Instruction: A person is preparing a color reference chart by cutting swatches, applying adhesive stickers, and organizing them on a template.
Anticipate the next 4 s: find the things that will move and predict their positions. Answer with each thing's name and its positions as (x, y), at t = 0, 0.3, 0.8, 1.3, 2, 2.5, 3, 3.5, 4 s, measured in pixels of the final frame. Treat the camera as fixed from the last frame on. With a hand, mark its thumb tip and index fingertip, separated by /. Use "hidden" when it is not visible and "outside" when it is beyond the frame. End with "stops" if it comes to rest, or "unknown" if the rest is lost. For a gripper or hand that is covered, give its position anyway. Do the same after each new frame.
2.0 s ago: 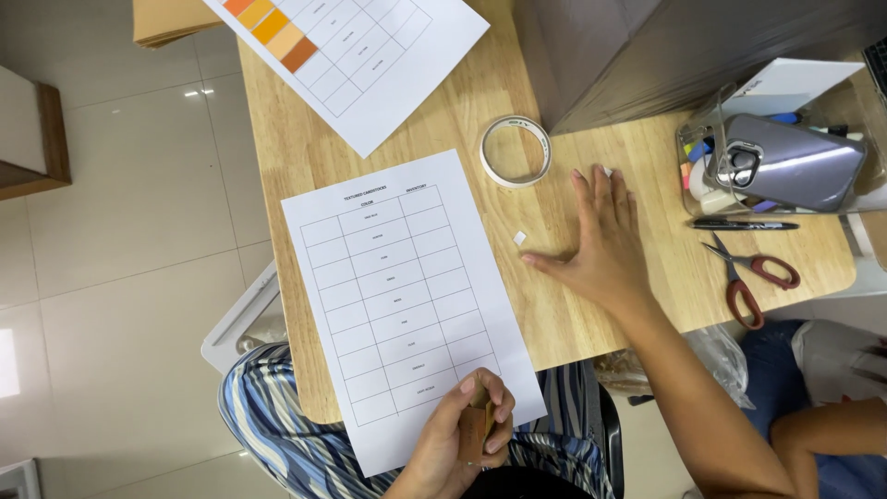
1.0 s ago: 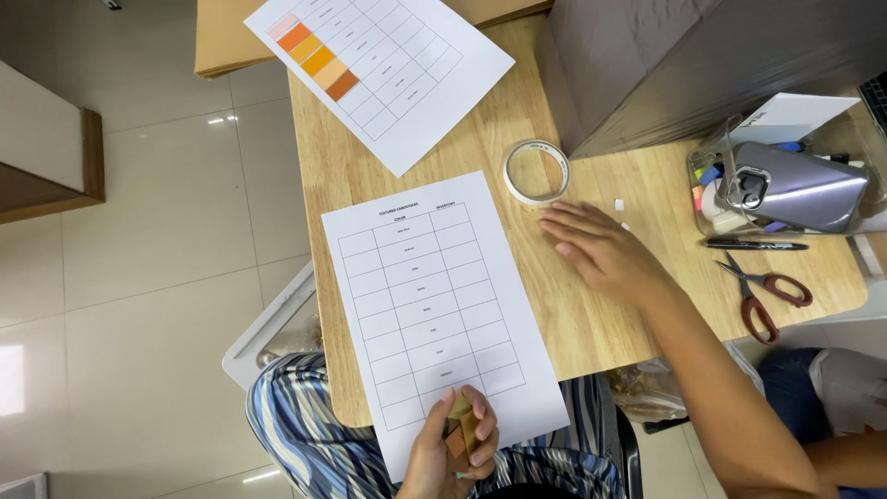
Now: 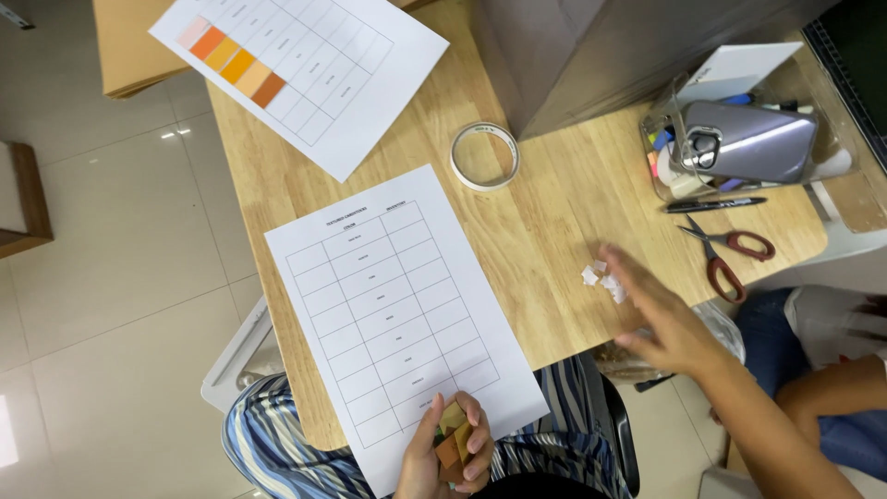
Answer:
bunch of white paper scraps: (603, 280) (618, 285) (641, 294) (662, 302) hidden hidden hidden hidden hidden
stack of assorted color swatches: (452, 441) (453, 445) (441, 446) (432, 461) (329, 494) outside outside outside outside
left hand: (441, 390)/(472, 422) (442, 392)/(474, 427) (429, 398)/(460, 429) (413, 414)/(449, 440) (308, 456)/(342, 475) (260, 478)/(290, 493) outside outside outside
right hand: (607, 338)/(601, 262) (572, 348)/(571, 278) (660, 331)/(621, 325) (786, 300)/(718, 324) (684, 311)/(683, 296) (702, 299)/(700, 296) (688, 302)/(690, 299) (328, 333)/(328, 326) (266, 347)/(272, 342)

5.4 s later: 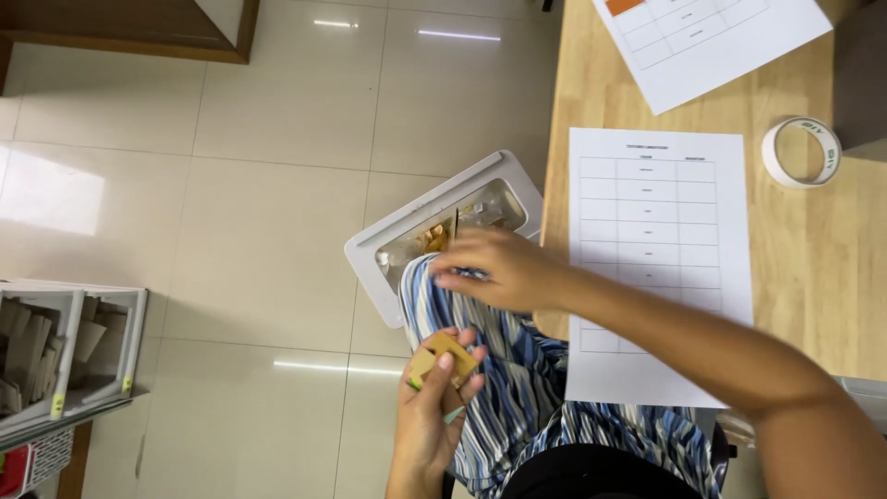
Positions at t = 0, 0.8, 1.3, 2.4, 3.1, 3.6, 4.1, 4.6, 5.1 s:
stack of assorted color swatches: (441, 366) (764, 353) (827, 344) (811, 363) (824, 354) (786, 349) (763, 351) (762, 397) (623, 346)
bunch of brown and tan swatches: hidden (829, 340) (801, 352) (815, 344) outside stops
pale mint swatch: hidden hidden hidden outside outside outside outside (821, 313) (801, 297)
teal swatch: hidden hidden hidden (809, 359) (833, 346) (805, 337) (790, 343) (810, 396) (635, 340)
maroon swatch: hidden hidden hidden hidden (814, 353) (786, 349) (761, 347) hidden hidden
left hand: (452, 355)/(456, 333) (785, 331)/(793, 305) outside/(846, 292) (858, 345)/(847, 319) (843, 347)/(850, 307) (814, 333)/(821, 304) (796, 343)/(805, 341) (802, 396)/(814, 418) (633, 345)/(652, 354)
right hand: (441, 287)/(429, 275) (886, 333)/outside (846, 349)/(836, 334) (873, 343)/outside outside outside outside/(885, 366) (821, 316)/(814, 332) (726, 340)/(731, 330)

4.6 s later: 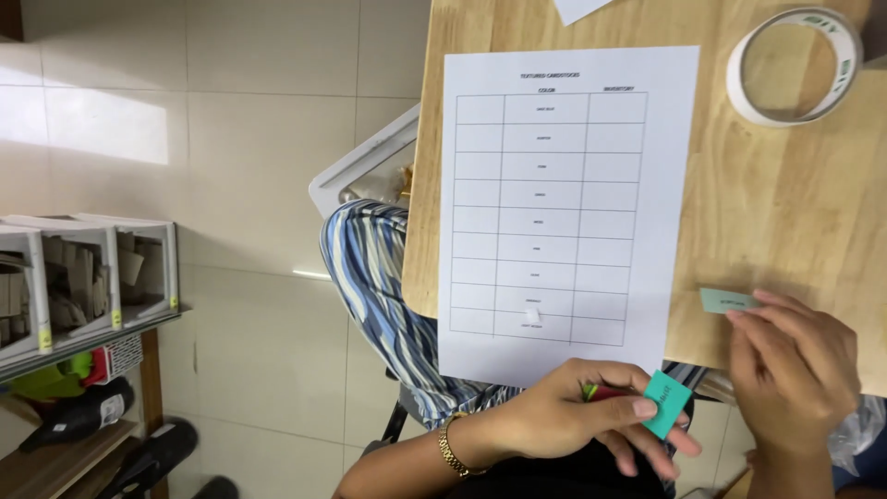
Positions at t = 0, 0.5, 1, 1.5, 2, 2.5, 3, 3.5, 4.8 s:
stack of assorted color swatches: (610, 396) (468, 325) (454, 287) (454, 285) (474, 302) (429, 292) (463, 301) (562, 340) (570, 320)
pale mint swatch: (728, 301) (706, 283) stops
teal swatch: (664, 403) (484, 319) (471, 278) (468, 277) (510, 292) (451, 275) (492, 290) (624, 355) (704, 326)
left hand: (653, 403)/(658, 428) (480, 325)/(499, 336) (465, 281)/(489, 270) (461, 277)/(491, 265) (505, 295)/(517, 300) (452, 280)/(452, 282) (494, 300)/(498, 301) (614, 356)/(609, 347) (605, 330)/(605, 332)
right hand: (751, 298)/(733, 318) (619, 320)/(624, 309) (531, 303)/(526, 301) (604, 332)/(591, 332) (653, 421)/(635, 407) (665, 442)/(666, 452) (675, 437)/(672, 433) (640, 347)/(640, 332) (717, 324)/(730, 319)

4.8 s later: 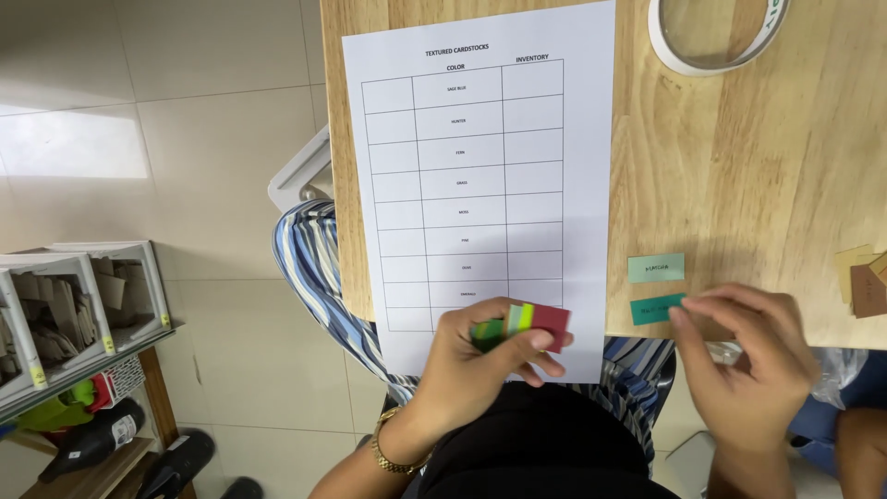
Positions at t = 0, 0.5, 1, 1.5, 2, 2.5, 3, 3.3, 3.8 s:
stack of assorted color swatches: (513, 324) (537, 315) (548, 310) (563, 314) (580, 362) (561, 379) (534, 342) (527, 339) (565, 369)
maroon swatch: (549, 327) (712, 304) (781, 283) (774, 289) stops
lime green swatch: (525, 317) (567, 312) (588, 309) (613, 306) (663, 178) (674, 169) (658, 158) stops
sage blue-green swatch: hidden (543, 300) (552, 302) (577, 308) (603, 362) (593, 389) (571, 331) (614, 313) (687, 249)
light green swatch: hidden hidden hidden hidden hidden (562, 374) (556, 333) (565, 322) (610, 379)
left hand: (547, 334)/(551, 332) (561, 314)/(583, 310) (574, 311)/(574, 301) (601, 312)/(595, 308) (604, 363)/(642, 348) (597, 393)/(614, 397) (579, 349)/(584, 337) (564, 339)/(589, 320) (599, 379)/(622, 378)
right hand: (672, 306)/(684, 300) (710, 310)/(727, 313) (797, 298)/(769, 305) (628, 310)/(639, 299) (688, 170)/(688, 165) (695, 156)/(690, 146) (579, 350)/(582, 331) (621, 311)/(619, 298) (699, 248)/(680, 231)

